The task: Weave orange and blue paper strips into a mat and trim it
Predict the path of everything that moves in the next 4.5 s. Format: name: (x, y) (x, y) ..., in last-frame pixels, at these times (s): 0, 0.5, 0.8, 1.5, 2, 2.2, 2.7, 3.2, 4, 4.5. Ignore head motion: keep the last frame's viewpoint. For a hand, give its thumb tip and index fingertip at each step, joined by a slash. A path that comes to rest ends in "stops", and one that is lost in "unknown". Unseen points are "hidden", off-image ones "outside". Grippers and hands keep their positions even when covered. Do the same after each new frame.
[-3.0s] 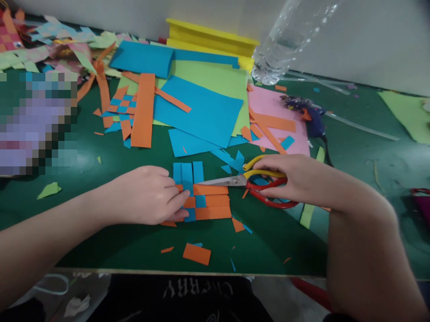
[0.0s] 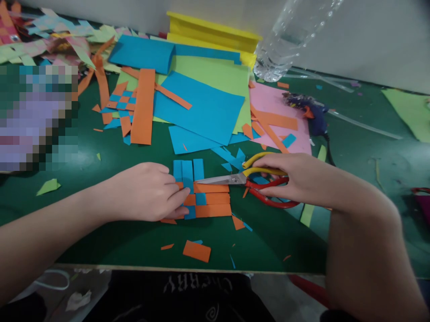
scissors with red and yellow handles: (247, 178) (247, 177) (248, 175) (247, 177) (247, 178) (247, 178) (246, 178) (246, 178) (248, 175) (250, 169)
right hand: (256, 188)/(247, 174) (256, 186)/(249, 173) (255, 184)/(250, 168) (255, 189)/(248, 169) (256, 191)/(247, 172) (256, 190)/(247, 172) (255, 188)/(248, 173) (256, 187)/(247, 173) (256, 184)/(251, 170) (256, 180)/(254, 166)

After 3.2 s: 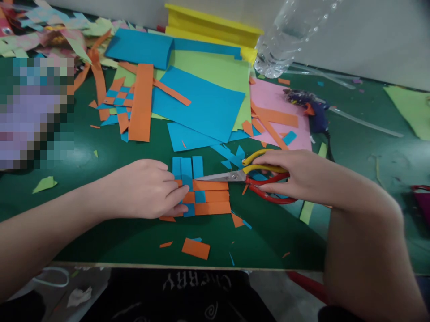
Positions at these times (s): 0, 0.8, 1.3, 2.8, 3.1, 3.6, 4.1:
scissors with red and yellow handles: (246, 175) (248, 173) (249, 167) (247, 177) stops
right hand: (255, 185)/(246, 171) (256, 182)/(251, 168) (256, 178)/(254, 164) (252, 187)/(249, 175) stops

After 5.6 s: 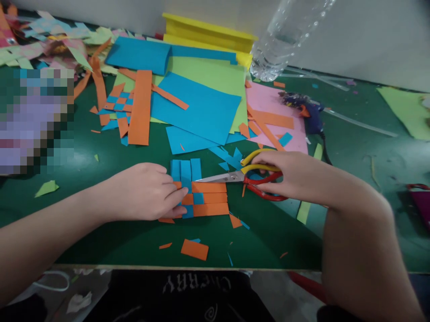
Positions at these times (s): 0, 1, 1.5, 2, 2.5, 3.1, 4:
scissors with red and yellow handles: (244, 176) (244, 172) (243, 177) (243, 177) (243, 177) (243, 176) (252, 152)
right hand: (255, 184)/(247, 170) (253, 182)/(245, 167) (251, 186)/(247, 172) (251, 187)/(245, 173) (252, 186)/(244, 173) (252, 185)/(244, 174) (261, 161)/(257, 148)

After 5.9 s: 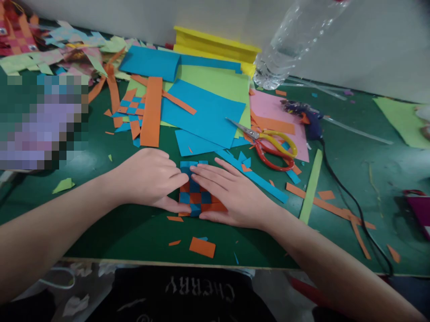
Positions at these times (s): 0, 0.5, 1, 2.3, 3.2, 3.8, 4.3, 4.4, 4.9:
right hand: (197, 219)/(189, 179) (196, 219)/(189, 180) (202, 221)/(199, 182) (200, 218)/(205, 187) stops

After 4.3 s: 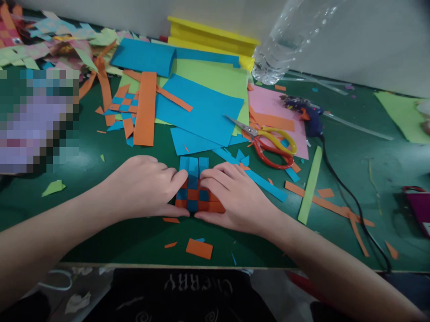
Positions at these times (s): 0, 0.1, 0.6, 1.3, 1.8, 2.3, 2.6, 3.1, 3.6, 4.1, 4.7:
dark blue hot glue gun: (307, 113) (307, 113) (307, 113) (307, 113) (307, 113) (307, 113) (307, 113) (307, 113) (307, 113) (313, 108) (319, 104)
left hand: (186, 213)/(172, 183) (185, 212)/(171, 184) (188, 215)/(172, 183) (187, 204)/(183, 202) (184, 170)/(185, 170) (184, 156)/(182, 158) (186, 160)/(184, 164) (189, 165)/(188, 166) (196, 184)/(196, 156) (186, 160)/(193, 156) (194, 169)/(194, 158)
right hand: (195, 214)/(201, 189) (195, 214)/(201, 189) (195, 217)/(202, 189) (223, 179)/(228, 183) (236, 163)/(233, 165) (235, 162)/(233, 165) (235, 162)/(232, 165) (240, 158)/(236, 163) (301, 121)/(296, 125) (310, 113)/(325, 111) (308, 112)/(329, 109)

